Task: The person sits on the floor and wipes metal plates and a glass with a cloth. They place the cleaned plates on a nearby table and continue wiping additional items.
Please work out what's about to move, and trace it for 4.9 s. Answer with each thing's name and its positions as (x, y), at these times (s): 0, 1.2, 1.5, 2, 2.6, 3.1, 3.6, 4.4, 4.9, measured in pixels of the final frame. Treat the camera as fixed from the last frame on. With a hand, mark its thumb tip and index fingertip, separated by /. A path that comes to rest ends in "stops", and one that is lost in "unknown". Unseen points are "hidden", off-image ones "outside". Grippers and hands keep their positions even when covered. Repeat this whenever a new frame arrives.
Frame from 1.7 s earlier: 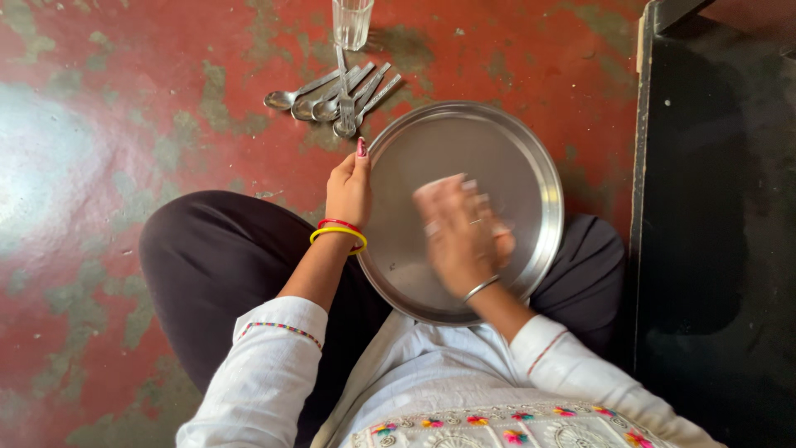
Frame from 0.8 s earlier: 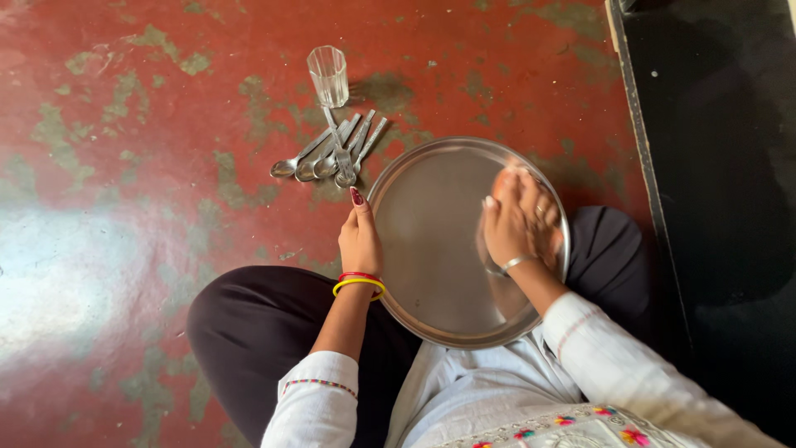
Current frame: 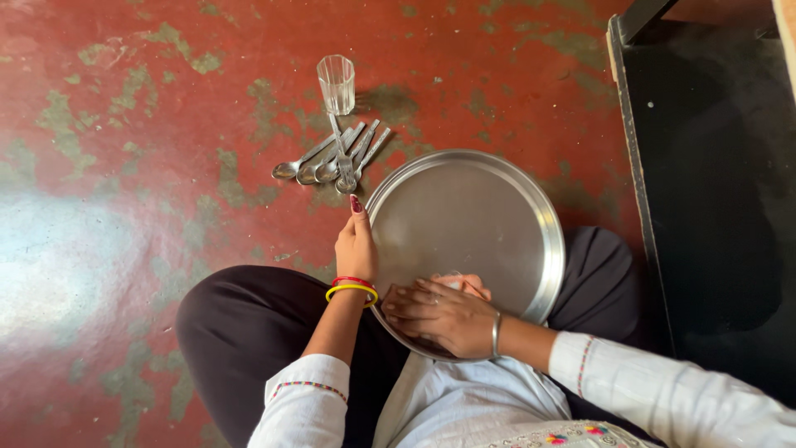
small orange cloth: (458, 289) (413, 224) (470, 173) (444, 186) (482, 239) (446, 283) (513, 212) (436, 202) (501, 217)
left hand: (356, 205)/(370, 226) (349, 205)/(364, 215) (351, 204)/(366, 226) (358, 205)/(368, 213) (363, 209)/(372, 222) (364, 208)/(373, 219) (365, 204)/(372, 215) (358, 205)/(369, 217) (371, 210)/(369, 236)
right hand: (421, 334)/(392, 322) (376, 246)/(373, 197) (446, 191)/(474, 153) (421, 199)/(440, 162) (470, 263)/(454, 231) (399, 303)/(385, 268) (491, 226)/(513, 191) (392, 204)/(391, 197) (490, 177)/(503, 167)

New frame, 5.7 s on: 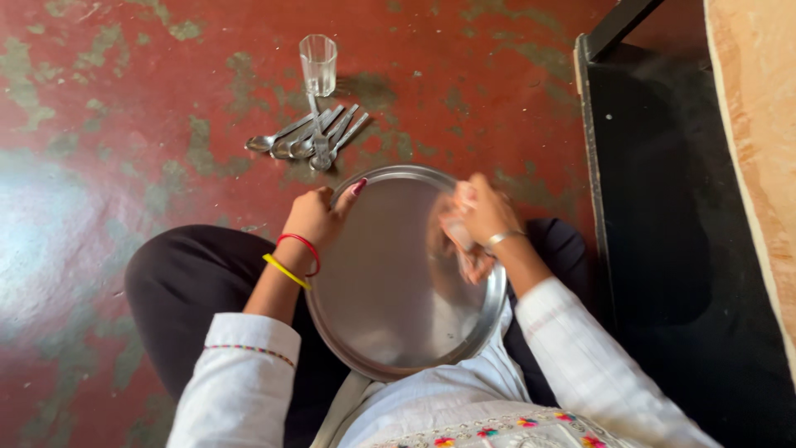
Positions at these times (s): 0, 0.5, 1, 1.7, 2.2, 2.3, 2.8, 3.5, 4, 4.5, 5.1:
small orange cloth: (465, 239) (394, 193) (470, 243) (384, 204) (479, 258) (465, 239) (422, 211) (419, 201) (457, 232) (431, 219) (473, 251)
left hand: (361, 189)/(335, 209) (343, 186)/(338, 210) (336, 183)/(331, 219) (369, 167)/(355, 200) (368, 171)/(353, 206) (367, 173)/(352, 206) (359, 178)/(350, 205) (340, 167)/(333, 196) (362, 168)/(347, 211) (360, 175)/(351, 212) (356, 175)/(346, 220)
right hand: (461, 202)/(470, 189) (358, 192)/(360, 175) (469, 206)/(474, 200) (383, 189)/(379, 184) (477, 215)/(485, 215) (452, 198)/(460, 197) (416, 184)/(418, 181) (404, 172)/(411, 174) (443, 185)/(446, 188) (428, 203)/(433, 195) (468, 203)/(467, 201)

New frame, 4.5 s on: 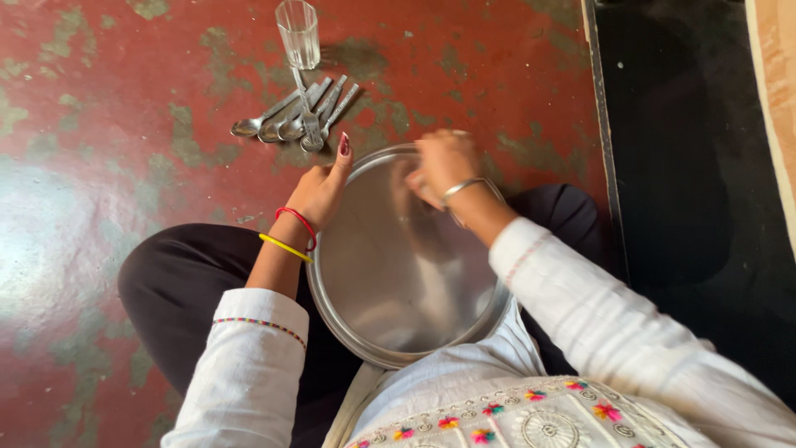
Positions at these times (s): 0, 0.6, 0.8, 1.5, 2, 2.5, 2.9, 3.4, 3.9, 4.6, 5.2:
small orange cloth: (423, 187) (467, 218) (481, 232) (422, 185) (433, 195) (445, 200) (415, 177) (418, 166) (418, 250) (473, 253) (456, 186)
right hand: (419, 170)/(424, 161) (461, 168)/(460, 166) (480, 187)/(487, 186) (415, 165)/(414, 144) (425, 150)/(432, 147) (440, 156)/(447, 139) (415, 176)/(411, 157) (417, 177)/(416, 158) (367, 291)/(352, 255) (417, 300)/(409, 259) (395, 199)/(420, 150)

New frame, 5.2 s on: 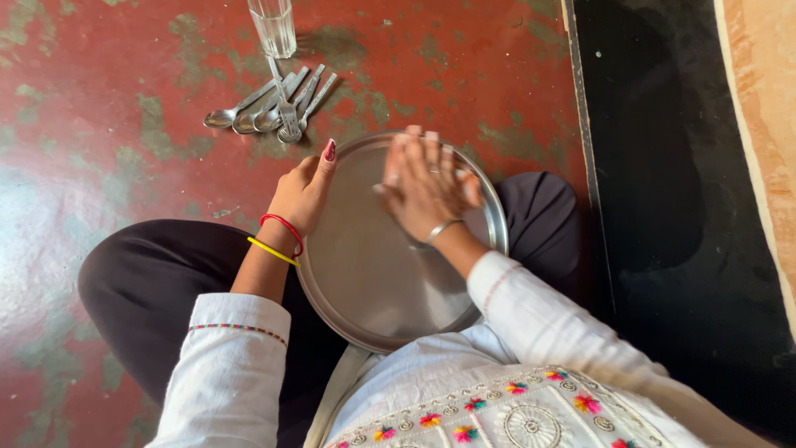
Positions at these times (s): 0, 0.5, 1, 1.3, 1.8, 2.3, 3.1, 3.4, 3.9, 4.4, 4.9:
round steel plate: (402, 241) (403, 246) (405, 246) (405, 248) (407, 248) (410, 237) (409, 239) (406, 245) (405, 243) (386, 223) (387, 238)
small orange cloth: (442, 180) (430, 259) (473, 205) (435, 262) (424, 178) (398, 222) (448, 138) (347, 169) (485, 219) (372, 108) (458, 190)
left hand: (330, 152)/(326, 168) (331, 152)/(328, 165) (324, 150)/(327, 167) (324, 150)/(326, 164) (324, 150)/(329, 170) (278, 128)/(354, 149) (296, 138)/(355, 158) (297, 156)/(335, 163) (303, 152)/(339, 184) (280, 136)/(319, 146) (327, 163)/(314, 181)
right hand: (379, 194)/(404, 144) (373, 313)/(365, 256) (406, 226)/(419, 176) (380, 316)/(372, 263) (398, 213)/(395, 171) (357, 261)/(344, 249) (435, 160)/(441, 123) (330, 183)/(304, 160) (474, 183)/(481, 166) (364, 117)/(348, 115) (434, 156)/(430, 138)

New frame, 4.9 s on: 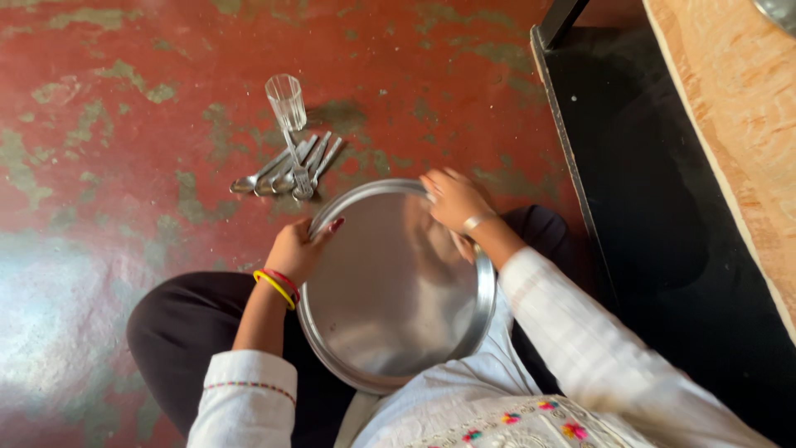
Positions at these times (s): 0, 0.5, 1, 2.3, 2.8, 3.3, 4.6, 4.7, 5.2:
round steel plate: (396, 285) (396, 196) (386, 150) (392, 255) (393, 252) (391, 251) (380, 277) (376, 295) (385, 293)
small orange cloth: (459, 234) (485, 249) (462, 202) (393, 293) (420, 181) (375, 248) (352, 174) (352, 195) (413, 189)
left hand: (335, 221)/(325, 238) (306, 180)/(320, 199) (250, 203)/(288, 183) (299, 211)/(310, 209) (300, 206)/(315, 218) (255, 202)/(318, 205) (281, 189)/(318, 207) (274, 185)/(323, 208) (297, 196)/(313, 231)
right hand: (433, 205)/(428, 189) (482, 221)/(485, 221) (471, 172)/(479, 175) (388, 312)/(381, 296) (426, 189)/(423, 161) (323, 283)/(309, 258) (363, 180)/(355, 173) (328, 210)/(319, 207) (415, 191)/(419, 181)

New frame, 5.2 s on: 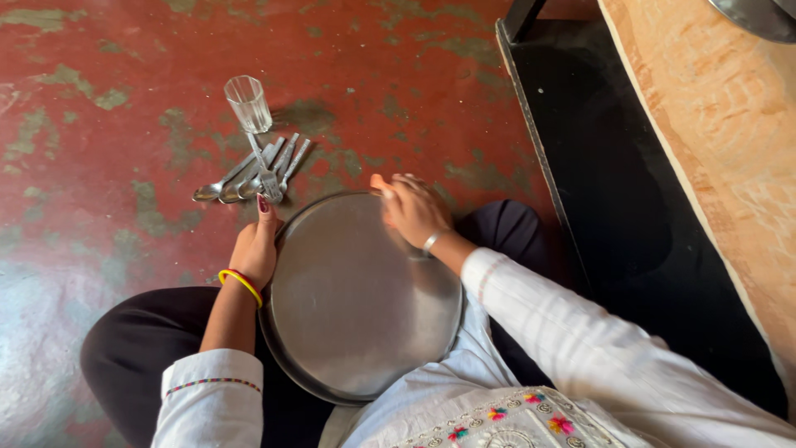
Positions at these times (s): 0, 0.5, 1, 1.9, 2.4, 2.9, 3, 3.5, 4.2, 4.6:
round steel plate: (361, 296) (359, 298) (355, 299) (356, 307) (363, 275) (360, 295) (360, 296) (364, 271) (359, 274) (370, 260)
small orange cloth: (383, 189) (378, 293) (388, 210) (334, 196) (409, 187) (372, 194) (409, 206) (365, 162) (426, 198) (367, 161)
left hand: (263, 202)/(284, 237) (260, 195)/(289, 187) (251, 199)/(280, 193) (237, 203)/(303, 219) (276, 188)/(306, 208) (329, 229)/(313, 225) (325, 227)/(306, 220) (341, 200)/(327, 201) (315, 222)/(300, 227) (365, 207)/(331, 199)
right hand: (385, 190)/(390, 181) (340, 340)/(325, 300) (385, 231)/(386, 191) (322, 208)/(321, 197) (392, 173)/(400, 188) (363, 183)/(369, 197) (397, 187)/(398, 202) (359, 157)/(366, 170) (416, 173)/(421, 198) (344, 153)/(366, 164)

